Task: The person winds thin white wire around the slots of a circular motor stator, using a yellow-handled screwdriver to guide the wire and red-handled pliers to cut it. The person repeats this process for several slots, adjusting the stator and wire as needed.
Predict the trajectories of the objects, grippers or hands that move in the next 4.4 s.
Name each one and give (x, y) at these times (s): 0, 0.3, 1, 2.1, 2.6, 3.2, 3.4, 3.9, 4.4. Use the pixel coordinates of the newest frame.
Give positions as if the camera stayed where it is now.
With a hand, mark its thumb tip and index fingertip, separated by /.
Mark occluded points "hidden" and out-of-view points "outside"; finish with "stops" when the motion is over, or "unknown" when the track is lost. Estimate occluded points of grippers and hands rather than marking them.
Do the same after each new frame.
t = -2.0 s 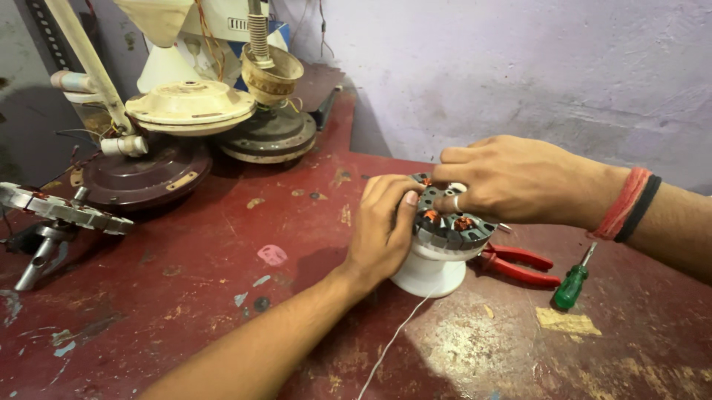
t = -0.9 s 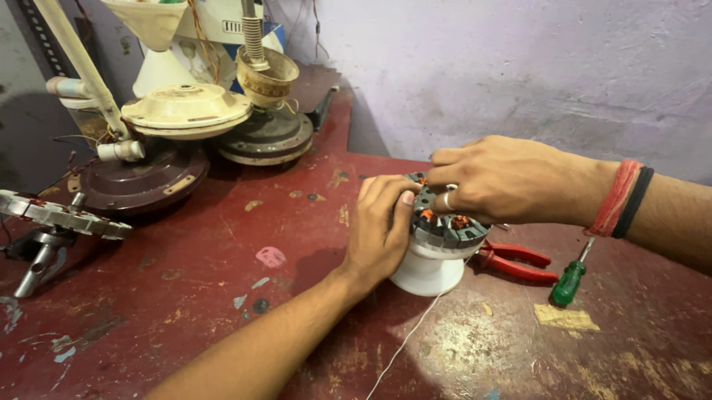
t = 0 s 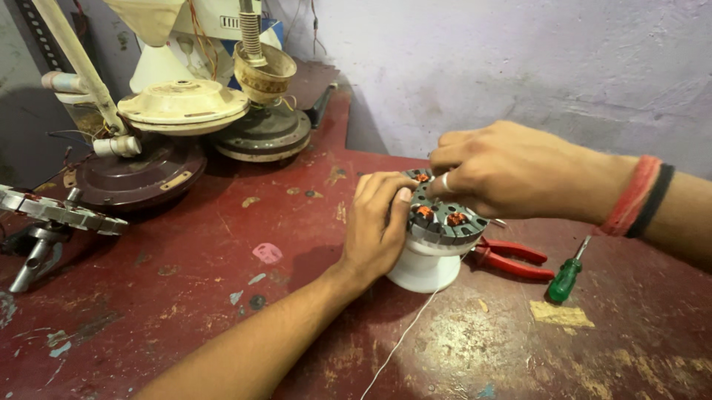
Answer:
thin white wire: (398, 342) (395, 344) (401, 339) (379, 339) stops
left hand: (405, 191)/(411, 184) (429, 205)/(429, 203) (419, 202)/(420, 201) (406, 189)/(413, 186) (406, 190)/(414, 186) (429, 193)/(428, 192) (421, 192)/(417, 197) (391, 174)/(394, 176) (396, 181)/(398, 180)
right hand: (450, 201)/(433, 194) (449, 204)/(450, 196) (430, 207)/(432, 182) (440, 201)/(424, 199) (430, 200)/(448, 207) (451, 213)/(453, 193) (436, 195)/(440, 187) (459, 193)/(445, 185) (436, 197)/(411, 204)

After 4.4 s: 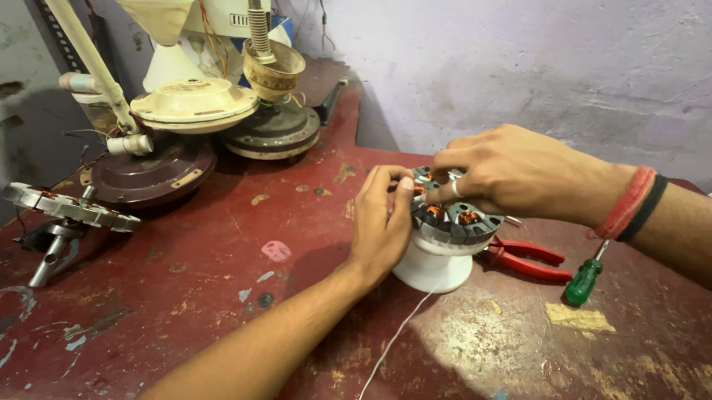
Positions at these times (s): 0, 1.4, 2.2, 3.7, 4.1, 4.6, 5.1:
circular motor stator with copper coils: (452, 211) (437, 208) (447, 205) (449, 212) (450, 212) (449, 212) (453, 207)
left hand: (406, 178)/(409, 177) (433, 191)/(426, 196) (418, 203)/(424, 200) (420, 198)/(422, 196) stops
right hand: (448, 195)/(422, 201) (451, 197)/(455, 198) (472, 193)/(462, 190) (439, 195)/(462, 206) (457, 194)/(425, 199) (458, 201)/(452, 200) (457, 171)/(437, 165)

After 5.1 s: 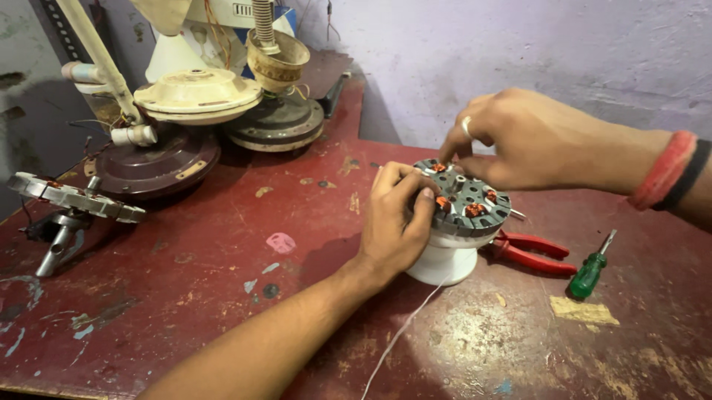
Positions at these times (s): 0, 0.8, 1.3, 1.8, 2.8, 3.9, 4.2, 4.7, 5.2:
circular motor stator with copper coils: (459, 201) (457, 206) (461, 202) (456, 205) (443, 200) (419, 229) (424, 221) (420, 222) (417, 222)
left hand: (427, 191)/(431, 191) (425, 191)/(427, 190) (428, 191)/(432, 191) (426, 190)/(430, 188) (377, 177)/(388, 172) (375, 205)/(383, 216) (367, 206)/(380, 217) (378, 205)/(383, 219) (378, 206)/(383, 219)
right hand: (463, 165)/(444, 159) (454, 206)/(445, 193) (466, 181)/(450, 169) (464, 203)/(450, 192) (526, 206)/(515, 226) (466, 221)/(461, 233) (472, 207)/(461, 196) (462, 210)/(432, 200) (434, 209)/(446, 206)

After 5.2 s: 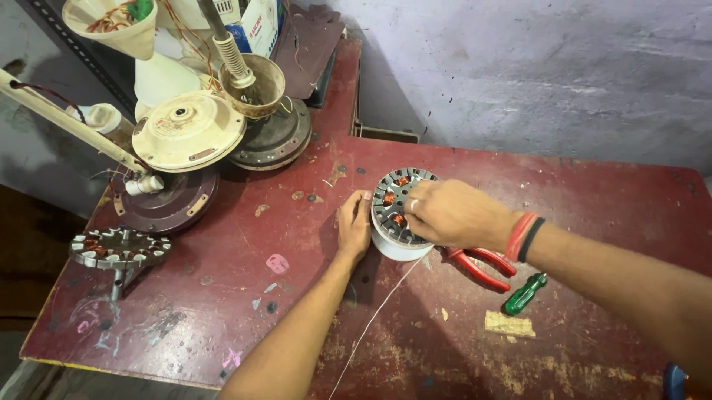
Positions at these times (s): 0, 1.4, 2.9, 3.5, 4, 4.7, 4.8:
right hand: (408, 223)/(421, 217) (407, 219)/(419, 216) (415, 215)/(415, 205) (416, 228)/(419, 217) (421, 212)/(416, 200) (429, 227)/(415, 213) (426, 230)/(421, 217)

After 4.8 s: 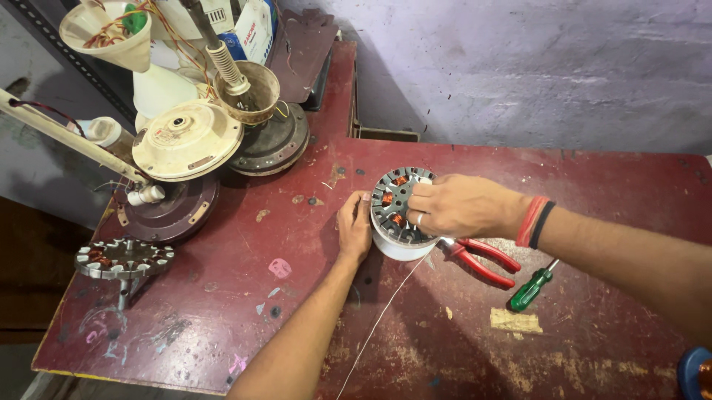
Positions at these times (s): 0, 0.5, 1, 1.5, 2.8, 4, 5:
left hand: (366, 193)/(375, 199) (366, 194)/(374, 200) (366, 194)/(374, 200) (360, 203)/(367, 207) (398, 220)/(399, 214) stops
right hand: (428, 228)/(422, 216) (423, 208)/(420, 200) (427, 226)/(408, 210) (448, 306)/(450, 300) (419, 228)/(407, 215) (427, 221)/(419, 208) (412, 215)/(423, 218)

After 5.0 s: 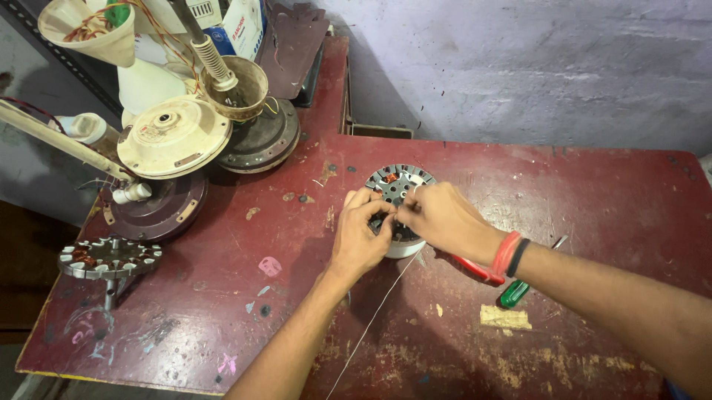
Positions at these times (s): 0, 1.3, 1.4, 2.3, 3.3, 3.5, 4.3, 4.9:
right hand: (403, 212)/(414, 215) (405, 213)/(413, 219) (399, 205)/(404, 216) (420, 223)/(404, 209) (424, 221)/(405, 203) (424, 223)/(405, 208) (407, 211)/(410, 219) (422, 225)/(408, 209)

